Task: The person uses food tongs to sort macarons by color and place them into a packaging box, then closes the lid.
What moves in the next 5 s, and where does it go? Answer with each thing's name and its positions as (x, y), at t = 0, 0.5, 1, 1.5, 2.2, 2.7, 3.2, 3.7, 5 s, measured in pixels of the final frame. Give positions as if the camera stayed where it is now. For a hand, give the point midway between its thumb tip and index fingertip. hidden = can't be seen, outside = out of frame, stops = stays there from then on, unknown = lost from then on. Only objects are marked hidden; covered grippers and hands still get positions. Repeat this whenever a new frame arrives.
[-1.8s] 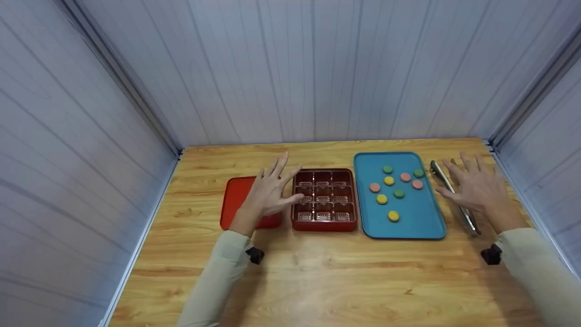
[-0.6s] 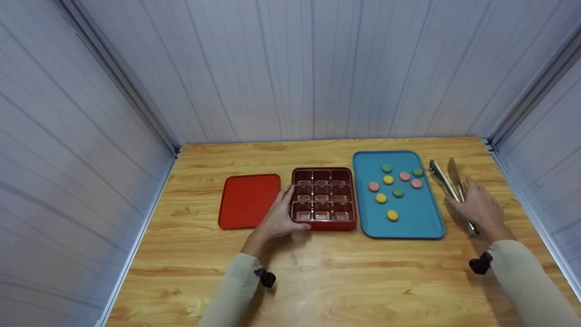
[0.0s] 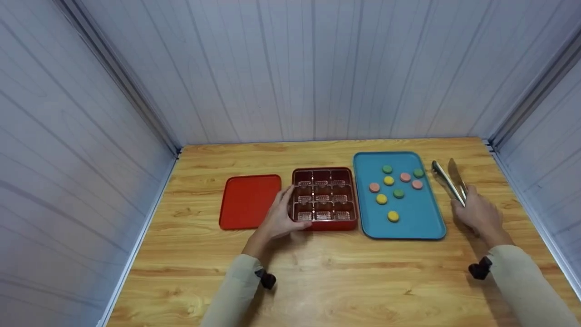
metal food tongs: (459, 193) (461, 188) (466, 177) (451, 171) (422, 168) (413, 171) (413, 172) (415, 169) (367, 167)
right hand: (459, 191) (461, 186) (465, 179) (450, 172) (421, 169) (414, 171) (413, 174) (415, 169) (368, 167)

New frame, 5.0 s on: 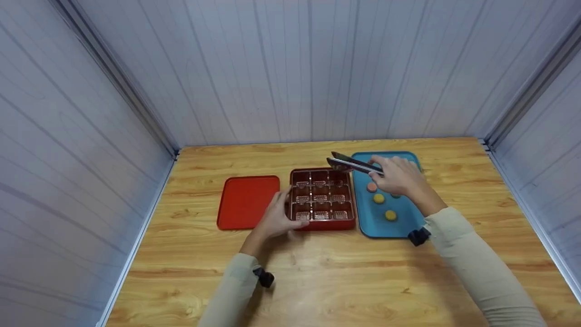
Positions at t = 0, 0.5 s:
metal food tongs: (364, 167) (344, 168)
right hand: (365, 167) (344, 168)

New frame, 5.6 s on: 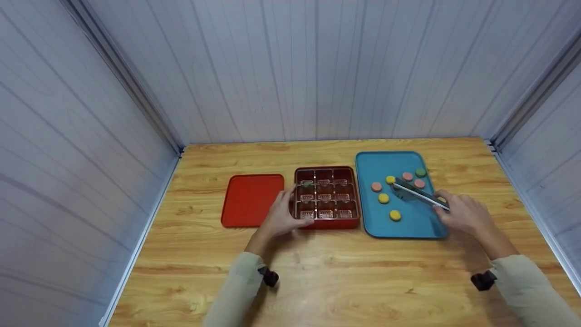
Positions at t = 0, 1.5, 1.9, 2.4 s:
metal food tongs: (429, 198) (415, 185) (399, 181) (373, 181)
right hand: (430, 201) (416, 187) (398, 183) (373, 182)

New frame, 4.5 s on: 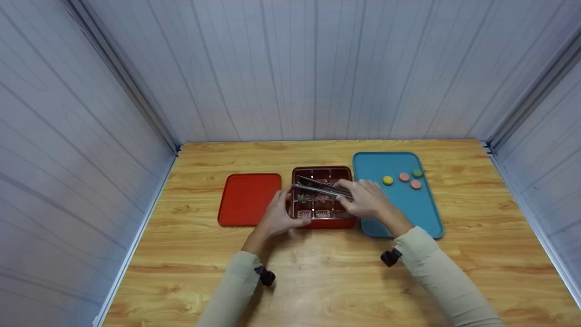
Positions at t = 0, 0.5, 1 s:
metal food tongs: (333, 190) (341, 186) (361, 178)
right hand: (332, 191) (340, 187) (359, 179)

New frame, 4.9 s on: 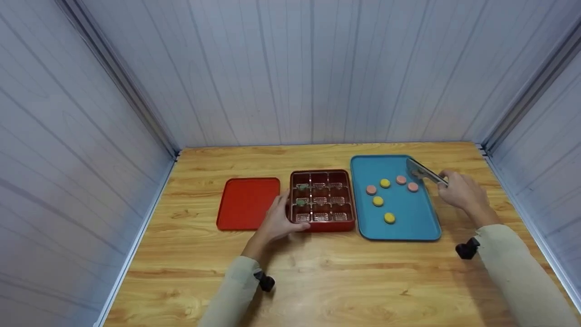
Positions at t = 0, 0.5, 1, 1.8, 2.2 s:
metal food tongs: (437, 177) (431, 173) (416, 171) (385, 174) (366, 182)
right hand: (435, 180) (429, 176) (415, 174) (385, 176) (367, 185)

